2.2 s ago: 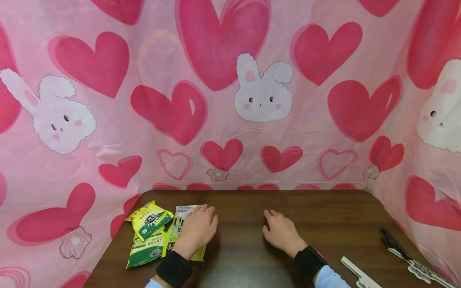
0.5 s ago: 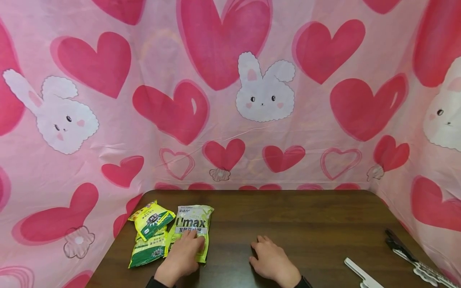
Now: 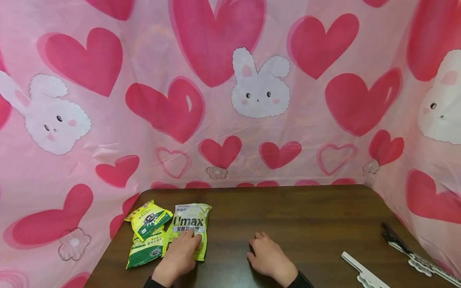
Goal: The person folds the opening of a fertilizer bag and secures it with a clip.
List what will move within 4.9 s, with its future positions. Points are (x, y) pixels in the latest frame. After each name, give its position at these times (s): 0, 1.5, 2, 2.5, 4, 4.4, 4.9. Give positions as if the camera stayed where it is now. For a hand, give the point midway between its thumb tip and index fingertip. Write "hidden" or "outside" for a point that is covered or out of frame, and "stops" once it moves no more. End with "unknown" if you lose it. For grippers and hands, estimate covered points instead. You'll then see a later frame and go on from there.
light green and white Umax fertilizer bag: (188, 226) (194, 224) (201, 229) (203, 229) (212, 235) (216, 232) (220, 232)
left hand: (194, 259) (207, 248) (205, 260) (203, 255) (207, 264) (215, 255) (222, 254)
right hand: (243, 253) (235, 259) (227, 262) (223, 256) (235, 264) (237, 261) (231, 256)

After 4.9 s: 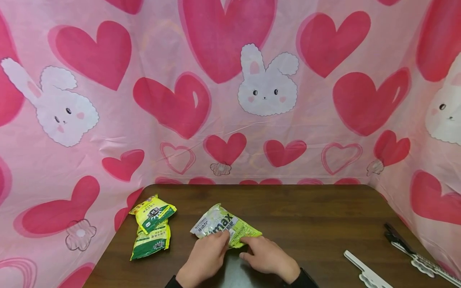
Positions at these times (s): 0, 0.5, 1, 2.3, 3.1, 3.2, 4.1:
light green and white Umax fertilizer bag: (224, 227) (228, 229) (231, 230) (240, 262) (244, 253) (243, 252) (238, 242)
left hand: (225, 249) (236, 264) (239, 252) (238, 233) (232, 232) (232, 231) (227, 222)
right hand: (235, 251) (240, 251) (244, 229) (245, 247) (243, 231) (245, 235) (252, 233)

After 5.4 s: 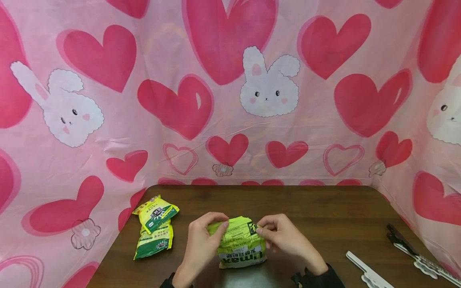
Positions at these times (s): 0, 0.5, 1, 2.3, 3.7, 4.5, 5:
light green and white Umax fertilizer bag: (240, 242) (240, 242) (240, 243) (241, 251) (243, 252) stops
left hand: (226, 224) (224, 225) (224, 225) (235, 247) (236, 246) (239, 248) (240, 249)
right hand: (253, 234) (257, 230) (244, 236) (242, 246) (255, 248) (246, 248) (242, 250)

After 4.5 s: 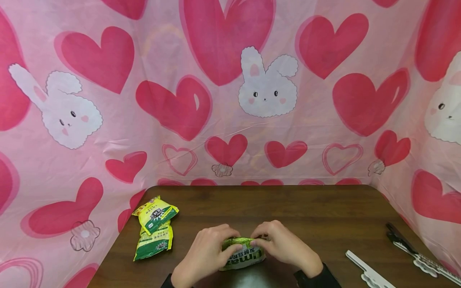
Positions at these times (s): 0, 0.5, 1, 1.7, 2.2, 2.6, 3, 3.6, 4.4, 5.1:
light green and white Umax fertilizer bag: (243, 254) (243, 255) (241, 257) (242, 253) (243, 253) (243, 255) (244, 257) (243, 259) (244, 262) (245, 263)
left hand: (238, 248) (240, 249) (234, 253) (230, 249) (229, 246) (230, 246) (235, 250) (233, 252) (238, 253) (240, 251)
right hand: (246, 248) (241, 250) (239, 251) (246, 246) (249, 247) (254, 247) (257, 248) (246, 247) (241, 251) (240, 250)

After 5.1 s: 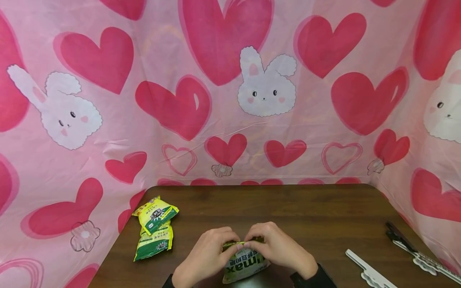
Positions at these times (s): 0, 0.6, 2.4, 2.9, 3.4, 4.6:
long white bag clip: (370, 270) (370, 270) (349, 256) (347, 255) (342, 254) (326, 242)
right hand: (240, 249) (251, 248) (342, 248) (334, 245) (329, 243) (321, 246)

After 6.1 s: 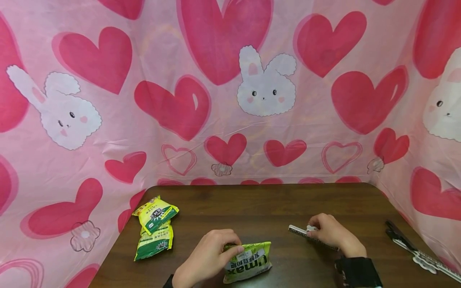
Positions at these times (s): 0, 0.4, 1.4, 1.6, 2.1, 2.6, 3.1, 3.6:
long white bag clip: (310, 235) (297, 234) (282, 237) (278, 240) (269, 242) stops
right hand: (305, 235) (294, 235) (280, 239) (275, 243) (267, 248) (266, 247) stops

